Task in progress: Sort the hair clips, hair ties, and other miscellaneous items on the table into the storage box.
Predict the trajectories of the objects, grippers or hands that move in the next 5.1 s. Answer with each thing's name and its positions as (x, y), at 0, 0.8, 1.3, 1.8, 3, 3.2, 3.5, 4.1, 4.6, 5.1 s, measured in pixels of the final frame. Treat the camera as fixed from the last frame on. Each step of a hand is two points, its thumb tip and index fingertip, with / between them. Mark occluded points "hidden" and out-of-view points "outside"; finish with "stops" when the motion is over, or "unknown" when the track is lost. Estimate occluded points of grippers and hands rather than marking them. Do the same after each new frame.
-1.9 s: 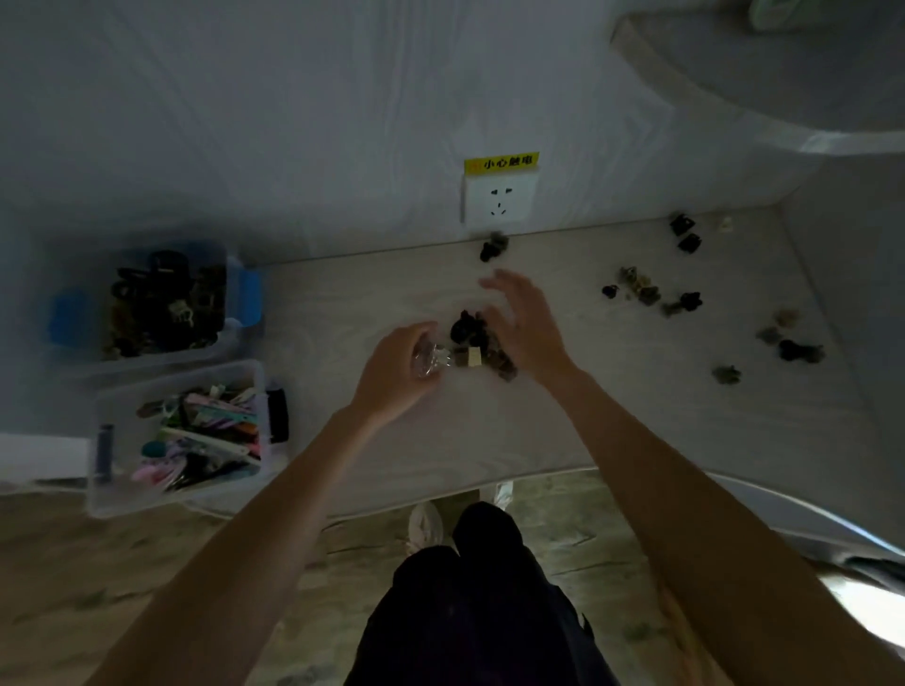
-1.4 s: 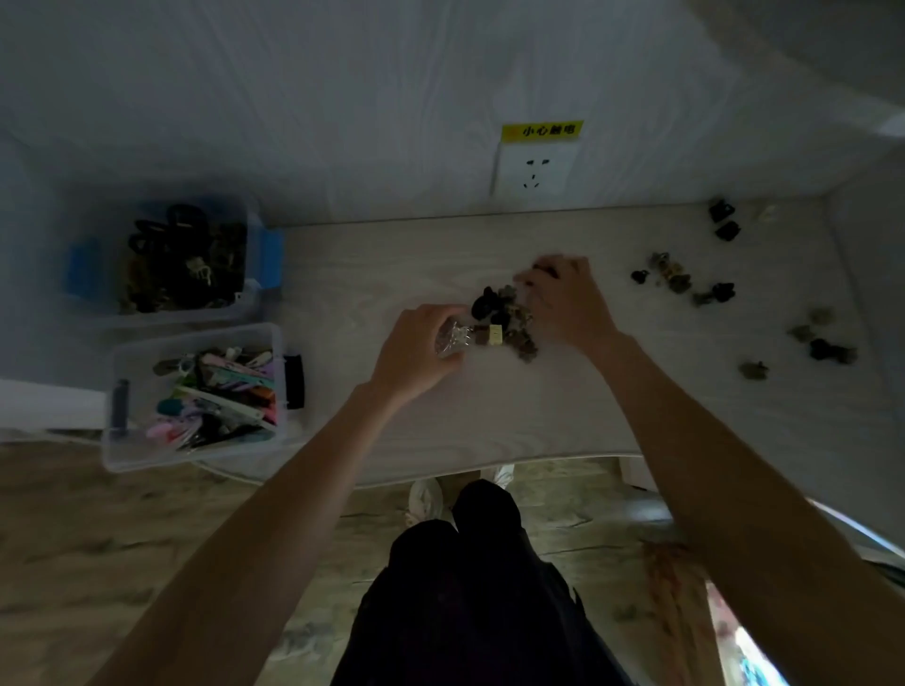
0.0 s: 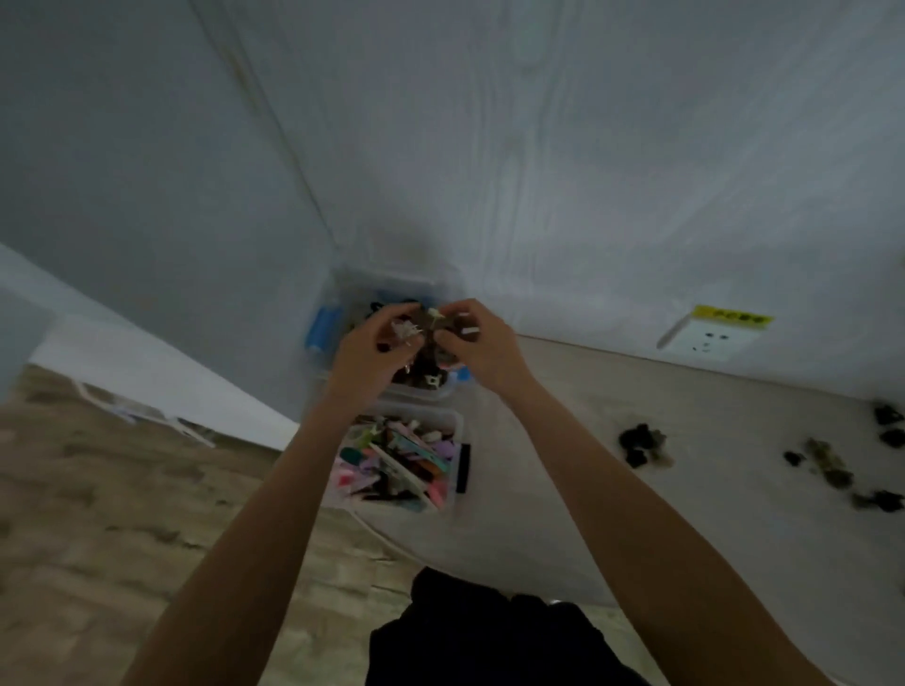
bunch of dark and silver hair clips: (427, 331) (384, 352) hidden hidden hidden hidden hidden hidden hidden hidden
bunch of black and brown hair clips: outside outside outside outside (781, 527) (763, 524) (726, 503) (540, 381) (408, 338) hidden
left hand: (419, 335)/(413, 307) (353, 346)/(362, 335) (573, 420)/(584, 385) (684, 485)/(674, 419) (795, 548)/(795, 496) (766, 542)/(774, 498) (728, 522)/(735, 475) (533, 400)/(538, 347) (401, 354)/(386, 305) (637, 442)/(625, 391)
right hand: (437, 333)/(442, 314) (404, 373)/(403, 372) (648, 458)/(639, 439) outside (802, 567)/(819, 522) (777, 553)/(795, 510) (733, 524)/(749, 494) (539, 402)/(550, 364) (422, 344)/(419, 298) (704, 467)/(691, 451)

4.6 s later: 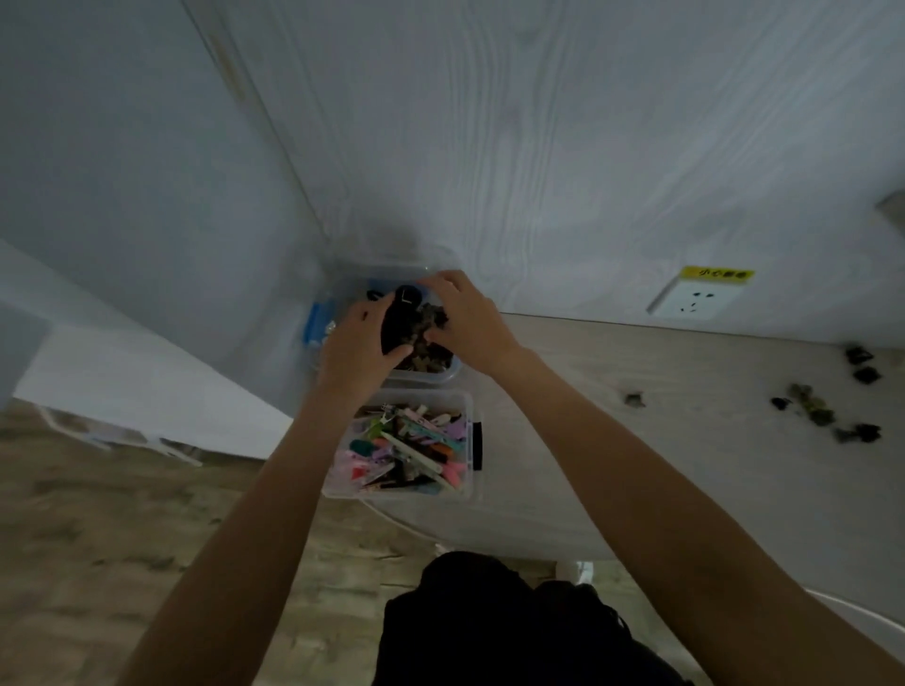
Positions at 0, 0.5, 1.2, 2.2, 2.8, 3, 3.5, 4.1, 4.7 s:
bunch of small flower hair clips: (820, 413) (820, 413) (820, 413) (708, 432) (688, 434) (691, 432) (630, 383) (395, 308) hidden
left hand: (408, 342)/(387, 294) (649, 402)/(629, 356) (746, 440)/(715, 380) (649, 448)/(631, 374) (679, 444)/(680, 408) (694, 445)/(679, 412) (626, 386)/(621, 364) (372, 308)/(374, 289) (371, 330)/(379, 303)
right hand: (429, 329)/(422, 283) (711, 419)/(697, 406) (892, 370)/(892, 345) (714, 448)/(723, 413) (680, 454)/(695, 420) (681, 448)/(690, 417) (618, 398)/(625, 358) (415, 317)/(413, 280) (409, 367)/(403, 350)

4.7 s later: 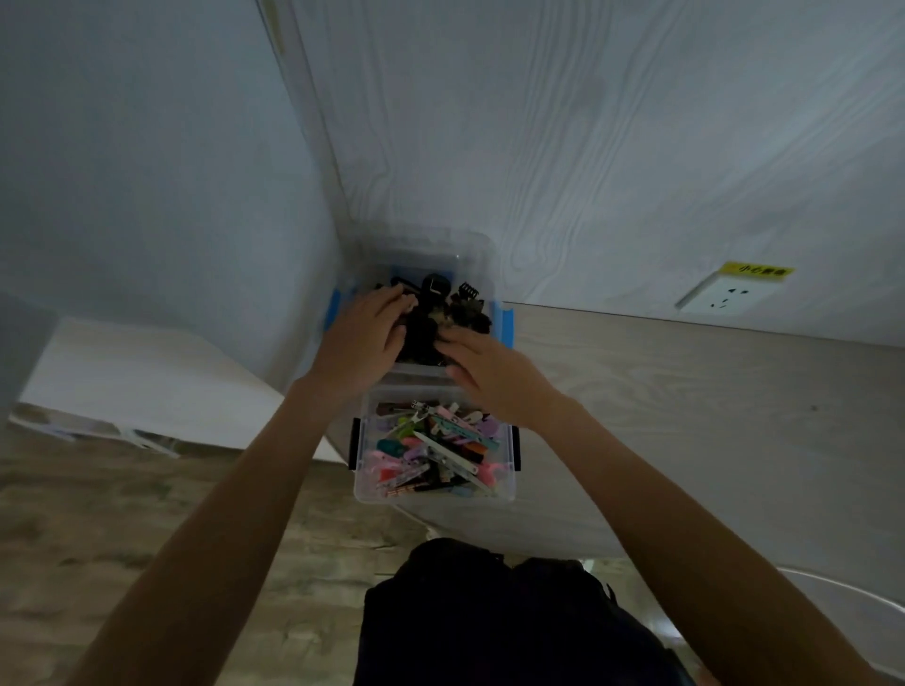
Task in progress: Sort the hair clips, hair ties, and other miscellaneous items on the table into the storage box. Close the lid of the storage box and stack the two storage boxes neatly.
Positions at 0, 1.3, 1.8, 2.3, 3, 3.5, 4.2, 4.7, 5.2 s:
clear lid with blue handle: (421, 255) (424, 246) (437, 255) (449, 312) (455, 321) (459, 315) stops
clear box with black latches: (436, 447) (436, 447) (436, 447) (436, 447) (436, 447) (436, 447) (436, 447) (437, 449) (451, 457)
left hand: (402, 322)/(409, 293) (371, 318)/(362, 276) (393, 320)/(387, 287) (360, 290)/(364, 272) (389, 328)/(381, 303) (396, 320)/(360, 305) (394, 330)/(384, 319) (370, 443)/(360, 408) (386, 454)/(384, 438)
right hand: (448, 364)/(437, 344) (494, 249)/(498, 222) (510, 256)/(521, 248) (515, 360)/(517, 340) (515, 357)/(526, 313) (526, 333)/(558, 318) (538, 339)/(561, 305) (511, 510)/(509, 439) (579, 524)/(597, 428)

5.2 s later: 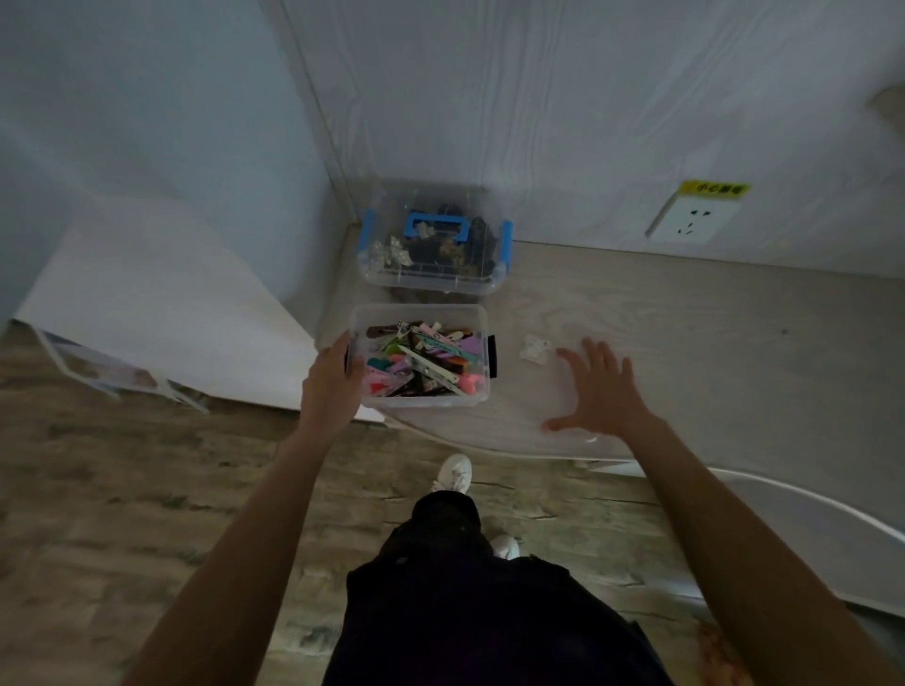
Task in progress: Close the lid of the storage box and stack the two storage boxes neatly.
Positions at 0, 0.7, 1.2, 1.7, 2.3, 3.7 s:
clear lid with white sticker: (568, 379) (443, 351) (451, 352) (448, 350) (452, 354) (376, 175)
clear box with black latches: (420, 358) (437, 362) (452, 362) (449, 360) (454, 364) (380, 202)
left hand: (361, 352)/(362, 342) (400, 348)/(384, 331) (406, 362)/(388, 338) (398, 360)/(391, 344) (395, 359)/(384, 336) (337, 258)/(343, 252)
right hand: (541, 427)/(564, 347) (463, 403)/(453, 314) (508, 360)/(539, 341) (504, 370)/(517, 344) (504, 372)/(518, 345) (448, 218)/(449, 221)

